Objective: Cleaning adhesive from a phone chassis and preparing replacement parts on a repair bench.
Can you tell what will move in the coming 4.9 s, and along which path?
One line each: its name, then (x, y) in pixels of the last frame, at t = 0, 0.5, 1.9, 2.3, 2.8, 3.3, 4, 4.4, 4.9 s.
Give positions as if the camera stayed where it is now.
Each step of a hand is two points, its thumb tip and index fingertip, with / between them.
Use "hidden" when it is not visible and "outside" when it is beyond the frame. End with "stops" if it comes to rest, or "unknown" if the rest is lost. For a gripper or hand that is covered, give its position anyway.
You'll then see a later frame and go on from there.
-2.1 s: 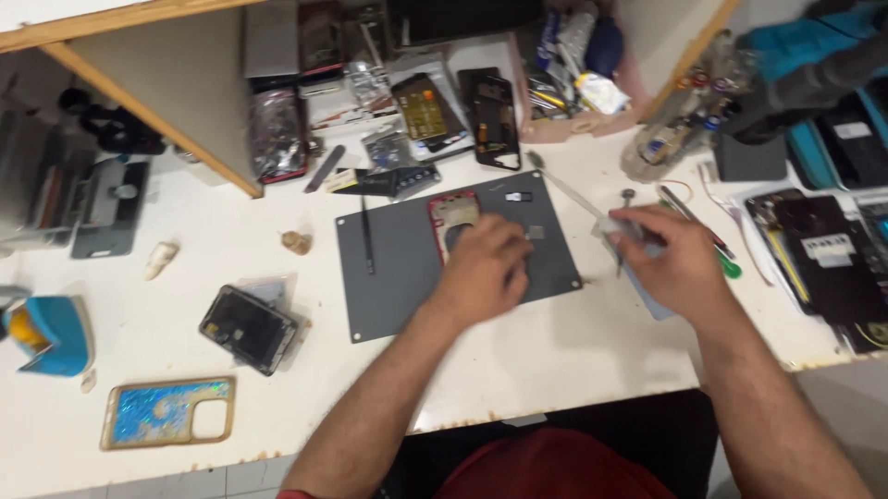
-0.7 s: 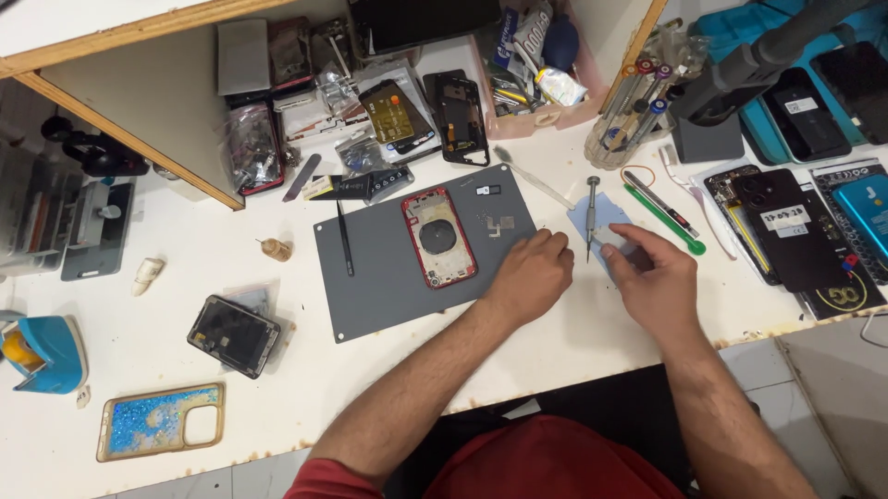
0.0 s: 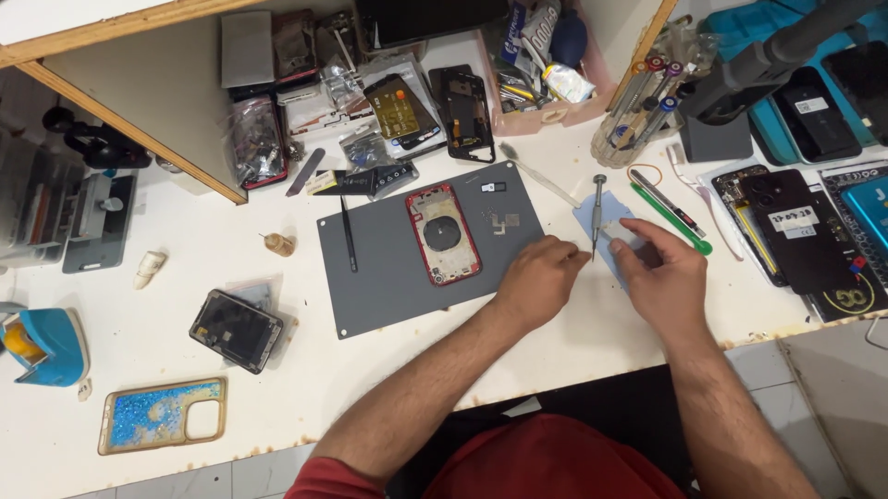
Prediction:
flat metal pry blade: (619, 233) (615, 245) (616, 259) (601, 209) (552, 210) (548, 215) (532, 191) (527, 209) (563, 233)
black tweezers: (348, 234) (348, 234) (348, 234) (348, 234) (348, 234) (341, 225) (341, 221) (386, 231) (530, 176)
left hand: (576, 265)/(583, 260) (578, 267)/(572, 254) (549, 252)/(549, 257) (551, 250)/(554, 252) (389, 232)/(381, 235) (354, 246)/(341, 252) (350, 242)/(348, 245) (400, 243)/(399, 243) (523, 235)/(506, 206)
right hand: (618, 248)/(624, 224) (620, 261)/(622, 236) (615, 271)/(600, 255) (598, 220)/(602, 199) (548, 219)/(554, 206) (540, 221)/(552, 211) (526, 199)/(533, 185) (515, 218)/(517, 194) (566, 227)/(546, 206)

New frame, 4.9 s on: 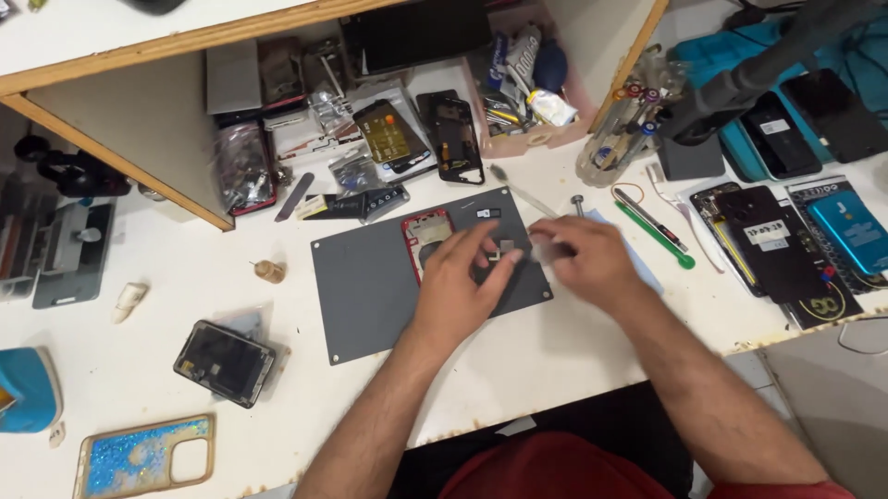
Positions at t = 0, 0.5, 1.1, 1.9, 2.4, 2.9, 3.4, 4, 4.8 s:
flat metal pry blade: (549, 249) (660, 164) (662, 159) (644, 167) (623, 168) (515, 194) (459, 209) stops
black tweezers: (520, 196) (666, 137) (666, 137) (653, 139) hidden hidden hidden hidden hidden
small brown dropper bottle: (269, 272) (269, 272) (269, 272) (269, 272) (269, 272) (269, 272) (269, 272) (282, 263) (399, 242)
left hand: (513, 254)/(495, 226) (397, 263)/(395, 254) (384, 257)/(386, 255) (383, 258)/(385, 259) (385, 259)/(386, 259) (392, 261)/(392, 258) (252, 270)/(219, 254) (299, 264)/(274, 254) (405, 251)/(403, 229)
right hand: (552, 243)/(532, 224) (661, 150)/(654, 159) (648, 151)/(643, 141) (635, 158)/(625, 151) (624, 173)/(629, 146) (513, 210)/(515, 182) (454, 218)/(461, 195) (464, 213)/(462, 188) (465, 213)/(465, 193)

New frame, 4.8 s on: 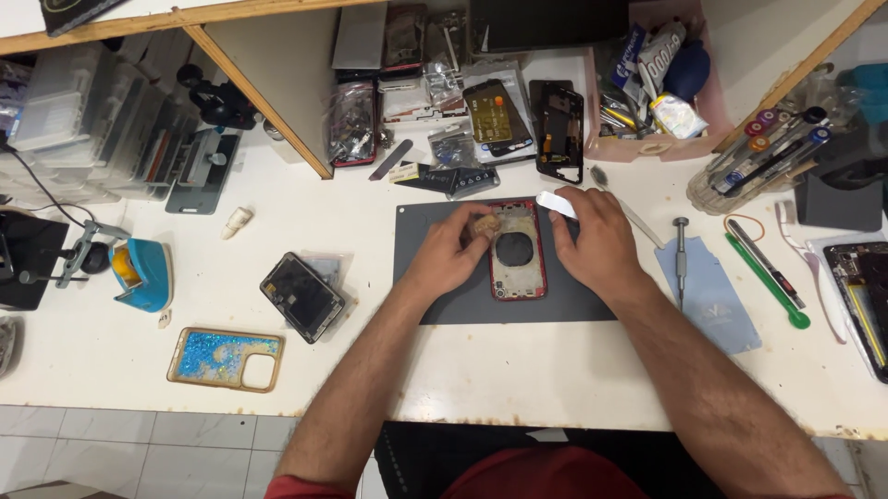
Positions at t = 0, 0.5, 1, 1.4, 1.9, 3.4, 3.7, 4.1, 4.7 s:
flat metal pry blade: (556, 204) (556, 205) (555, 208) (552, 208) (551, 210) (544, 226) (545, 222) stops
small brown dropper bottle: (483, 226) (498, 229) (497, 226) (452, 210) (355, 214) stops
left hand: (486, 236)/(488, 214) (504, 233)/(507, 215) (507, 228)/(508, 213) (458, 216)/(456, 198) (366, 222)/(351, 200) (516, 309)/(493, 200) stops
right hand: (555, 212)/(560, 192) (553, 214)/(557, 195) (554, 215)/(556, 197) (550, 214)/(554, 198) (549, 219)/(553, 200) (538, 230)/(535, 217) (544, 228)/(537, 215) stops

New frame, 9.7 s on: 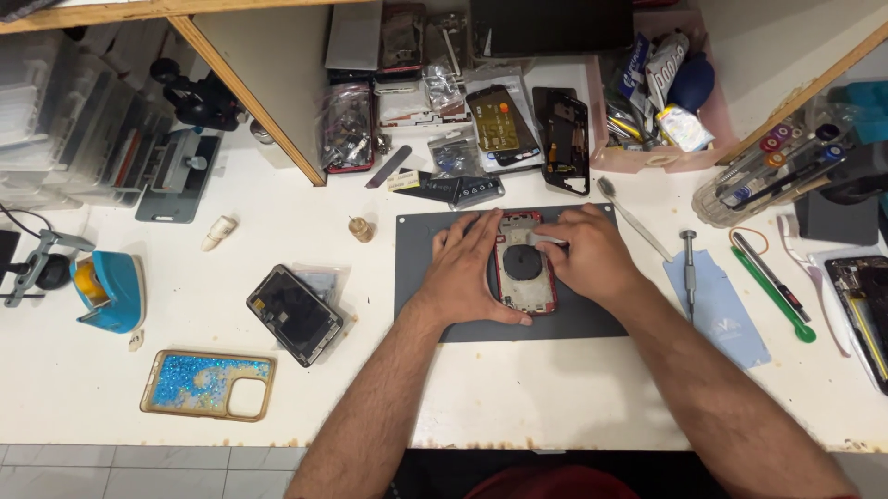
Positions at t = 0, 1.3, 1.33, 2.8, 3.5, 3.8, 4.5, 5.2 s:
flat metal pry blade: (549, 240) (536, 241) (537, 241) (527, 227) stops
right hand: (544, 244)/(534, 230) (532, 245)/(525, 232) (536, 243)/(529, 230) (526, 230)/(518, 221) stops

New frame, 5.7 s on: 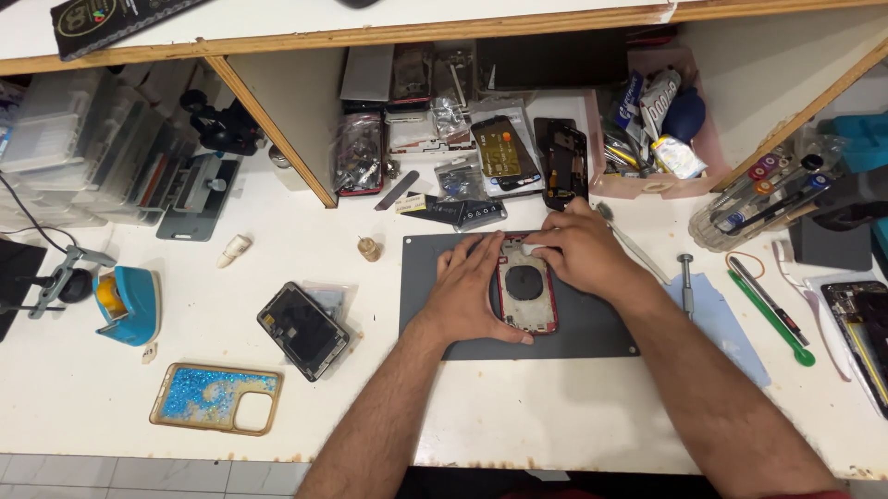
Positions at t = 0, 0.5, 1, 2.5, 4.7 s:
flat metal pry blade: (534, 248) (538, 256) (535, 256) (683, 336) hidden
left hand: (533, 345)/(501, 234) (533, 344)/(501, 234) (533, 346)/(502, 236) (635, 352)/(637, 322) (630, 335)/(623, 305)
right hand: (536, 251)/(529, 242) (539, 261)/(532, 250) (528, 261)/(519, 246) (690, 348)/(678, 333) unknown

